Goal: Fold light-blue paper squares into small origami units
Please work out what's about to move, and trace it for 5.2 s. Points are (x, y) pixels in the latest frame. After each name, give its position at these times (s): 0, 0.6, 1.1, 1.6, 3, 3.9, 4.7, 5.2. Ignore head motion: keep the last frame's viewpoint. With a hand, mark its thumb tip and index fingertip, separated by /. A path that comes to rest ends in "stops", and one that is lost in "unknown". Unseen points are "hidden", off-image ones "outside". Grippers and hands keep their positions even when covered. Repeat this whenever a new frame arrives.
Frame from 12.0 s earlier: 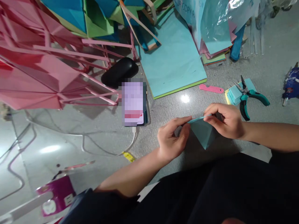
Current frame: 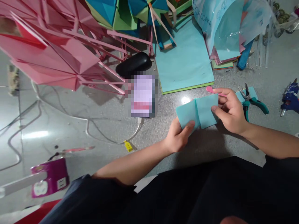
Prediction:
light-blue folded origami paper: (198, 113) (196, 104) (192, 106) (191, 108) (188, 108) (190, 106) (188, 104) (187, 105)
left hand: (196, 123)/(197, 117) (184, 111)/(180, 101) (190, 116)/(194, 111) (194, 124)/(204, 116) (192, 126)/(204, 118) (195, 120)/(202, 118) (194, 123)/(202, 119) (194, 126)/(204, 119)
right hand: (209, 108)/(212, 94) (210, 105)/(214, 94) (204, 110)/(206, 92) (206, 108)/(204, 89) (216, 106)/(204, 96) (209, 106)/(220, 110) (207, 117)/(213, 117) (207, 114)/(210, 118)

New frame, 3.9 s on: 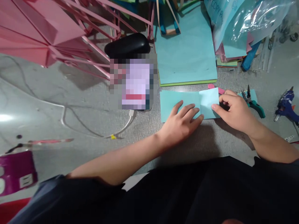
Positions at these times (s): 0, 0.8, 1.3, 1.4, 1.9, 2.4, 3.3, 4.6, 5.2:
left hand: (194, 119)/(201, 117) (191, 121)/(200, 118) (191, 124)/(202, 118) (191, 124)/(202, 118) (191, 124)/(203, 119) (192, 123)/(204, 117) (188, 123)/(200, 116) (188, 110)/(193, 106) (190, 115)/(196, 108)
right hand: (210, 106)/(220, 110) (206, 116)/(212, 117) (206, 114)/(208, 117) (206, 114)/(207, 117) (204, 114)/(205, 116) (202, 112)/(206, 115) (197, 110)/(195, 110) (199, 109)/(207, 108) (199, 112)/(206, 104)

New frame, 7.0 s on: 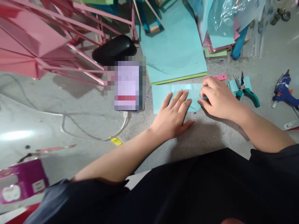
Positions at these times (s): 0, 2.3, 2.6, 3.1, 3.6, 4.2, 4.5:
light-blue folded origami paper: (180, 98) (188, 112) (187, 111) (188, 111) (191, 113) stops
right hand: (199, 98)/(201, 100) (191, 128)/(188, 131) (192, 125)/(185, 131) (193, 128)/(185, 132) (192, 132)/(185, 134) (188, 133)/(183, 133) (189, 134)/(186, 135)

